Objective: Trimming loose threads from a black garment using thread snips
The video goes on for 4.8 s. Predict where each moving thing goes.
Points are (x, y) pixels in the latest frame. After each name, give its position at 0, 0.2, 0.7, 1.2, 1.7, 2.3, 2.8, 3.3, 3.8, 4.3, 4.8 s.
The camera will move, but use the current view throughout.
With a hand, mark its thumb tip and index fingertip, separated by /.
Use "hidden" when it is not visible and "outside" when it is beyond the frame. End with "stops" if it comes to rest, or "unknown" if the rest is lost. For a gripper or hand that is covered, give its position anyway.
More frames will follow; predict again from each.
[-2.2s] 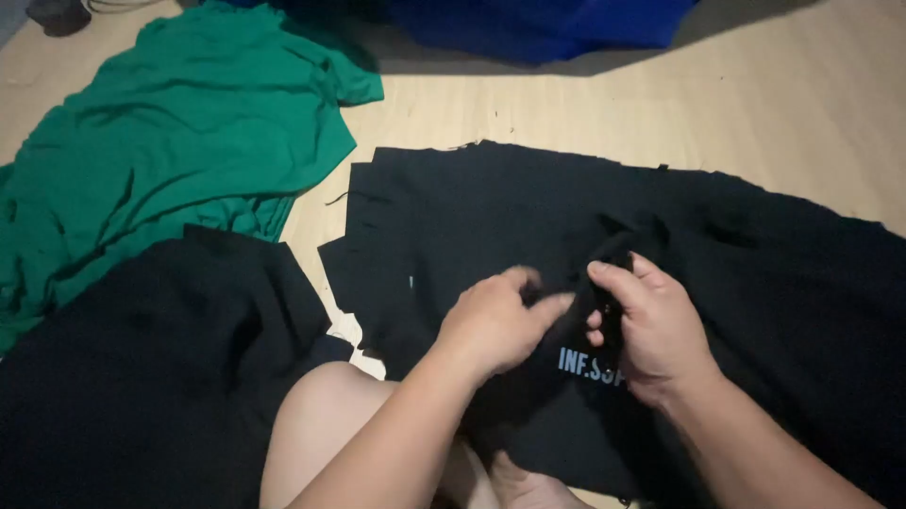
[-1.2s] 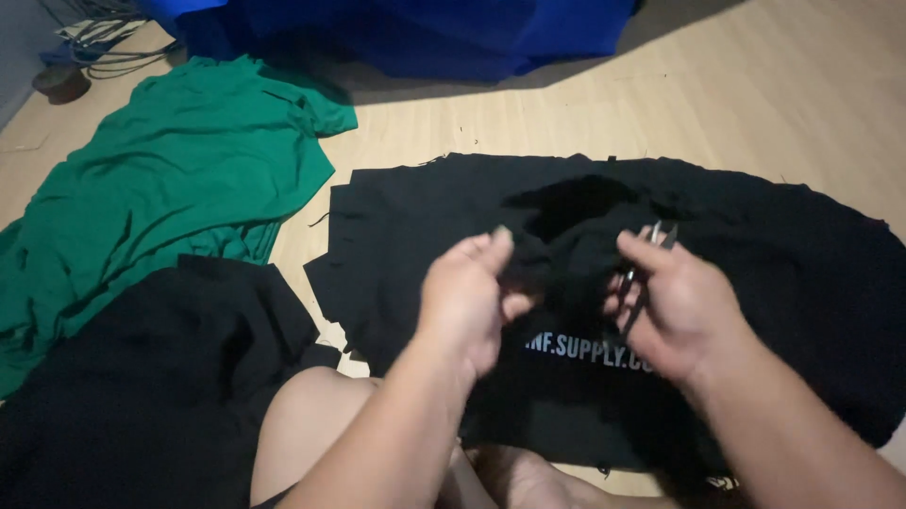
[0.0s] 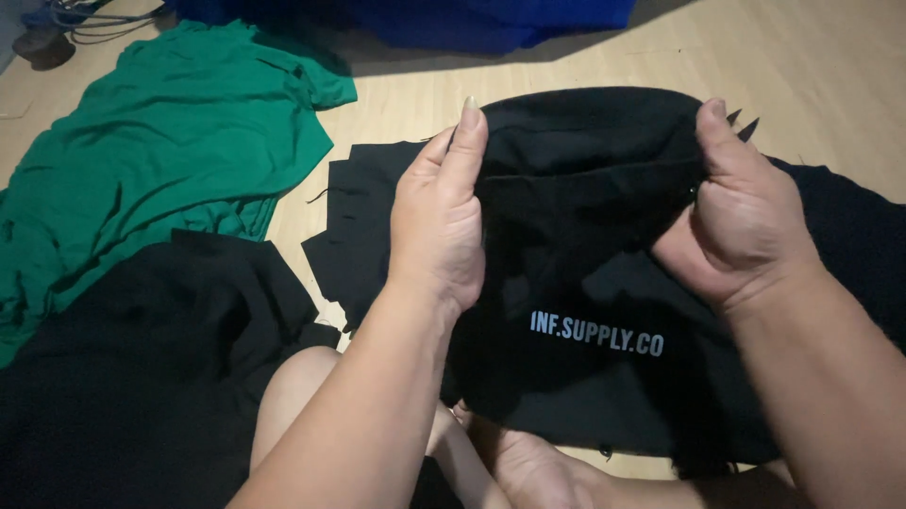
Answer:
black T-shirt with white lettering: (587, 269) (586, 268) (599, 263) (580, 276) (565, 261) (580, 271) (602, 283) (631, 295) (625, 308) (649, 277) (683, 295)
black metal thread snips: (725, 148) (723, 155) (716, 158) (662, 208) (623, 244) (659, 194) (696, 264) (716, 292) (732, 315) (693, 310) (780, 330)
left hand: (477, 111)/(502, 123) (500, 132)/(504, 153) (548, 192)/(542, 223) (476, 151)/(495, 157) (442, 133)/(476, 144) (471, 222)/(479, 214) (464, 272)/(464, 232) (634, 259)/(601, 284) (582, 291)/(545, 303) (698, 287)/(692, 311) (720, 312)/(700, 362)
right hand: (703, 100)/(650, 104) (700, 107)/(654, 116) (689, 114)/(658, 134) (582, 223)/(582, 228) (626, 170)/(599, 188) (624, 203)/(625, 200) (644, 261)/(638, 267) (661, 324)/(648, 299) (723, 320)/(744, 278) (672, 313)/(667, 312) (715, 339)/(718, 342)

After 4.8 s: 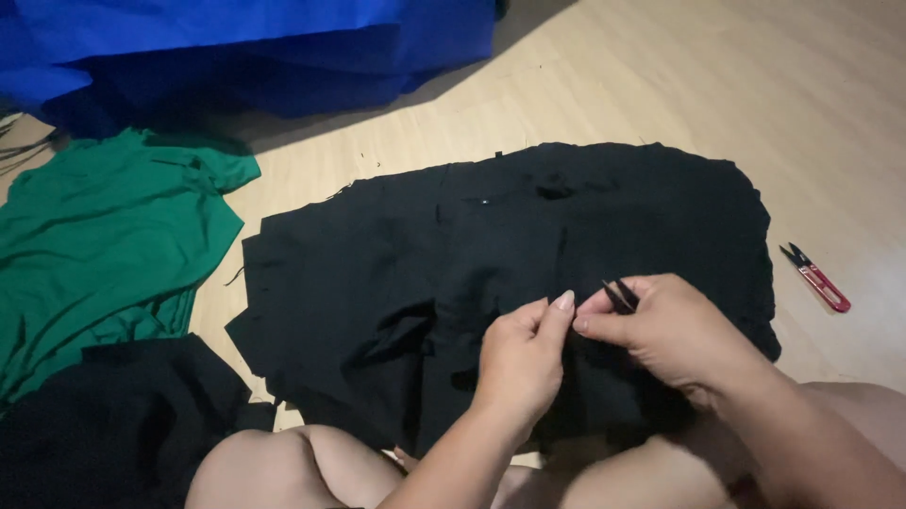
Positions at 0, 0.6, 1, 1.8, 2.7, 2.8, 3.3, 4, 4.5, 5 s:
black T-shirt with white lettering: (538, 290) (537, 291) (537, 294) (537, 286) (570, 301) (576, 304) (562, 306) (576, 291) (579, 274) (578, 287)
black metal thread snips: (623, 298) (610, 308) (619, 310) (629, 316) (710, 256) (732, 266) (741, 212) (705, 308) (686, 308) (701, 324)
left hand: (566, 297)/(561, 346) (555, 310)/(566, 316) (572, 309)/(574, 326) (564, 314)/(579, 325) (561, 222)/(568, 235) (555, 220)/(568, 231) (564, 226)/(577, 243) (560, 229)/(574, 240) (537, 231)/(539, 266) (579, 246)/(558, 262)
right hand: (575, 321)/(581, 323) (570, 340)/(581, 337) (574, 324)/(586, 331) (575, 313)/(577, 329) (677, 225)/(638, 232) (717, 205)/(659, 196) (701, 179)/(669, 179) (688, 263)/(681, 273) (696, 263)/(676, 243) (703, 252)/(691, 238)

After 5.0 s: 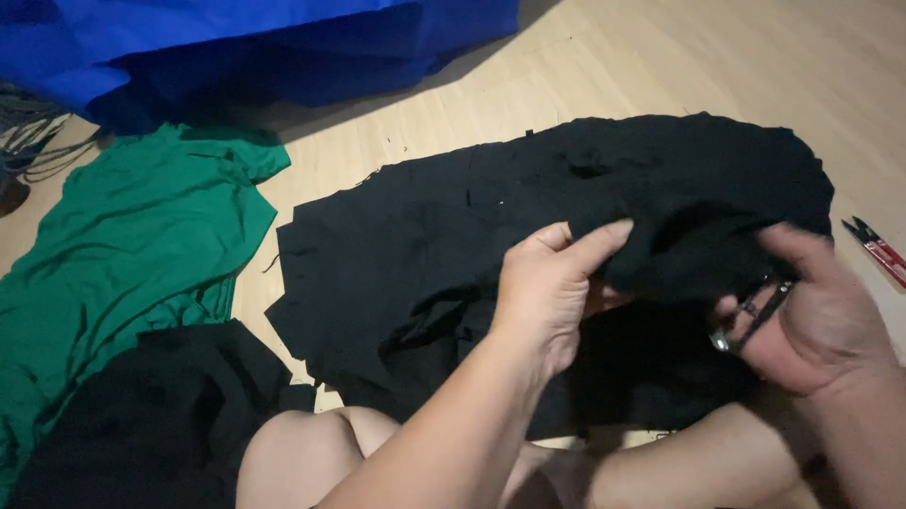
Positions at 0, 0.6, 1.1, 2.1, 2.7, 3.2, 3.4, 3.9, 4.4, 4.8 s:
black T-shirt with white lettering: (623, 269) (597, 276) (570, 279) (517, 271) (489, 291) (504, 278) (485, 280) (473, 285) (499, 284) (482, 283)
black metal thread snips: (757, 307) (757, 228) (753, 244) (495, 306) (519, 272) (531, 271) (537, 271) (524, 273) (556, 269) hidden
left hand: (627, 226)/(603, 242) (591, 282)/(574, 294) (525, 240)/(544, 210) (407, 333)/(392, 290) (422, 293)/(421, 279) (418, 257)/(408, 305) (452, 279)/(425, 331) (422, 286)/(443, 256) (478, 293)/(468, 243) (440, 296)/(445, 229)
right hand: (762, 230)/(747, 215) (711, 247)/(701, 235) (677, 271)/(681, 248) (473, 322)/(460, 304) (521, 298)/(506, 275) (506, 242)/(490, 208) (489, 299)/(484, 256) (487, 284)/(471, 269) (514, 260)/(500, 257) (503, 258)/(493, 260)

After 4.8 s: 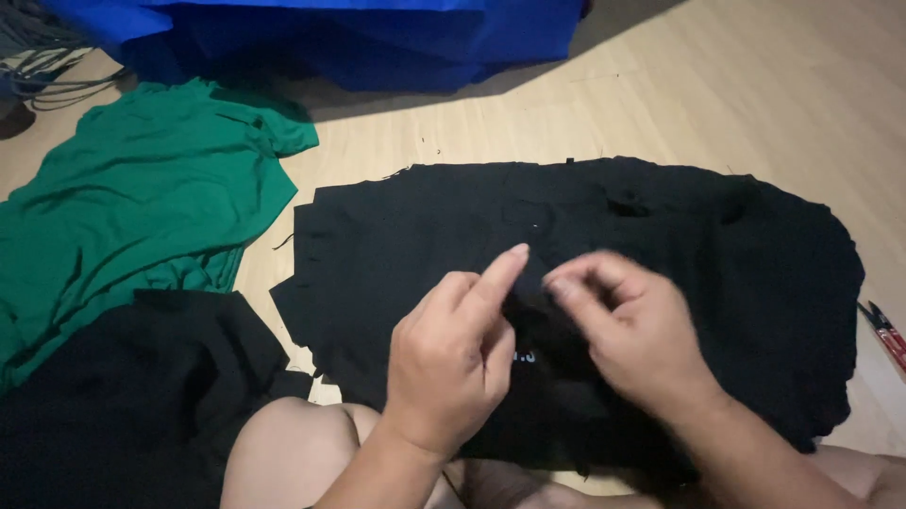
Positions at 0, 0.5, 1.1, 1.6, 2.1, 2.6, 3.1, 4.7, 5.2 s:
black T-shirt with white lettering: (545, 311) (524, 315) (526, 308) (552, 299) (539, 322) (553, 305) (545, 295) (555, 303) (552, 302)
black metal thread snips: hidden hidden hidden (640, 262) (629, 313) (629, 305) (636, 245) hidden (603, 289)
left hand: (494, 316)/(519, 251) (493, 313)/(511, 275) (460, 298)/(471, 269) (453, 369)/(485, 377) (487, 403)/(434, 396) (290, 301)/(281, 256) (468, 269)/(451, 212) (405, 307)/(406, 313) (515, 337)/(523, 283)
right hand: (559, 287)/(546, 287) (522, 329)/(520, 321) (551, 323)/(561, 298) (609, 272)/(599, 240) (602, 296)/(579, 272) (611, 299)/(592, 286) (630, 258)/(624, 216) unknown

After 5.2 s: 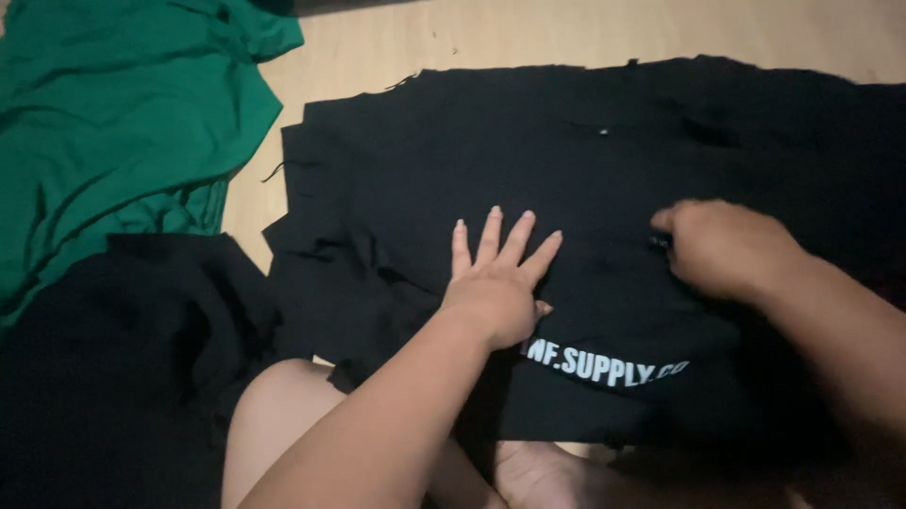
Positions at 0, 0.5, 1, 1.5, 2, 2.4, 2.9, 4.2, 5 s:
black T-shirt with white lettering: (595, 262) (585, 255) (573, 257) (613, 288) (703, 194) (686, 214) (665, 216) (719, 254) (705, 244)
black metal thread snips: (661, 243) (614, 183) (601, 291) (670, 332) (785, 231) (779, 254) (776, 270) (895, 263) (832, 282)
left hand: (545, 306)/(558, 235) (550, 290)/(557, 234) (486, 215)/(470, 233) (527, 235)/(518, 232) (532, 52)/(562, 46) (555, 119)/(507, 153) (512, 171)/(450, 180) (687, 209)/(734, 217) (539, 140)/(571, 136)
right hand: (677, 261)/(653, 229) (609, 194)/(614, 175) (595, 294)/(581, 271) (634, 265)/(627, 331) (898, 52)/(887, 73) (847, 87)/(860, 123) (829, 127)/(832, 162) (851, 216)/outside outside

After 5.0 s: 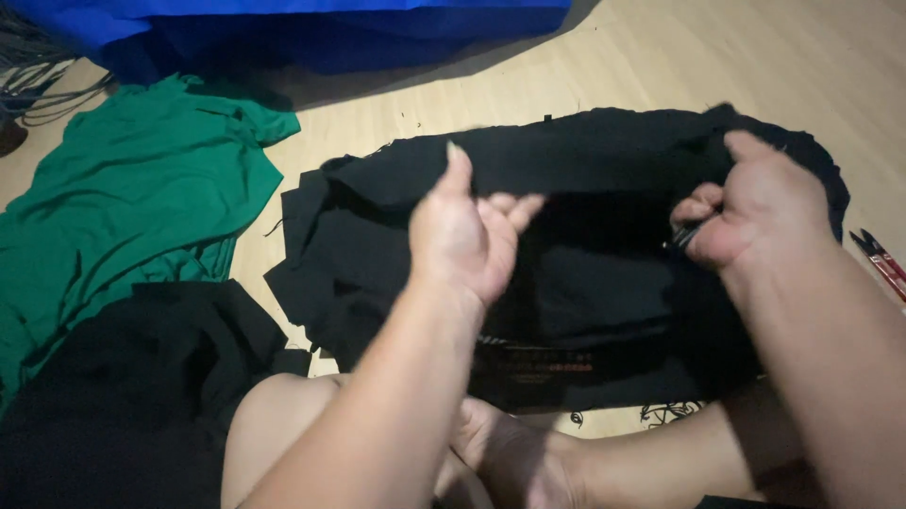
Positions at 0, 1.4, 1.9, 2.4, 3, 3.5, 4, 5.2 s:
black T-shirt with white lettering: (573, 205) (548, 223) (554, 215) (552, 211) (543, 210) (527, 200) (549, 204) (551, 208)
black metal thread snips: (685, 235) (671, 282) (665, 235) (674, 239) (631, 224) (627, 241) (600, 280) (581, 182)
left hand: (449, 145)/(482, 152) (404, 208)/(417, 220) (426, 180)/(442, 199) (420, 158)/(442, 161) (359, 164)/(406, 148) (555, 184)/(538, 215) (501, 170)/(503, 192) (508, 181)/(498, 194)
right hand: (746, 160)/(737, 126) (631, 231)/(644, 239) (685, 158)/(693, 177) (676, 166)/(696, 173) (671, 147)/(659, 151) (656, 153)/(637, 165) (590, 186)/(590, 214) (587, 199)/(570, 160)

